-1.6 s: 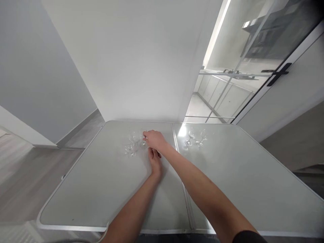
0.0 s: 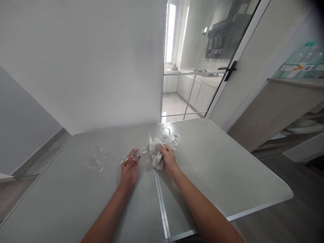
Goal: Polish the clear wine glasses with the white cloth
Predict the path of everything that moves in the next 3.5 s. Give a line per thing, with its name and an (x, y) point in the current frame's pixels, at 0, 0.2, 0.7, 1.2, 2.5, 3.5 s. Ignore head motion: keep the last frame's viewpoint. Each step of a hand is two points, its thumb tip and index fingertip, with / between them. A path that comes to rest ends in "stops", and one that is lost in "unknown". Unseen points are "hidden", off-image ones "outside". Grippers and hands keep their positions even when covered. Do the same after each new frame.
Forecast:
clear wine glass: (137, 155) (138, 157) (140, 159) (139, 159) (140, 156) (156, 156)
white cloth: (156, 154) (155, 152) (150, 162) (149, 163) (150, 161) (164, 149)
left hand: (130, 156)/(133, 152) (136, 158)/(137, 152) (138, 158)/(141, 156) (136, 157)/(139, 155) (136, 159)/(137, 156) (139, 166)/(151, 159)
right hand: (160, 146)/(158, 148) (157, 147)/(156, 147) (150, 162)/(153, 142) (151, 158)/(148, 146) (155, 157)/(153, 142) (163, 148)/(162, 140)

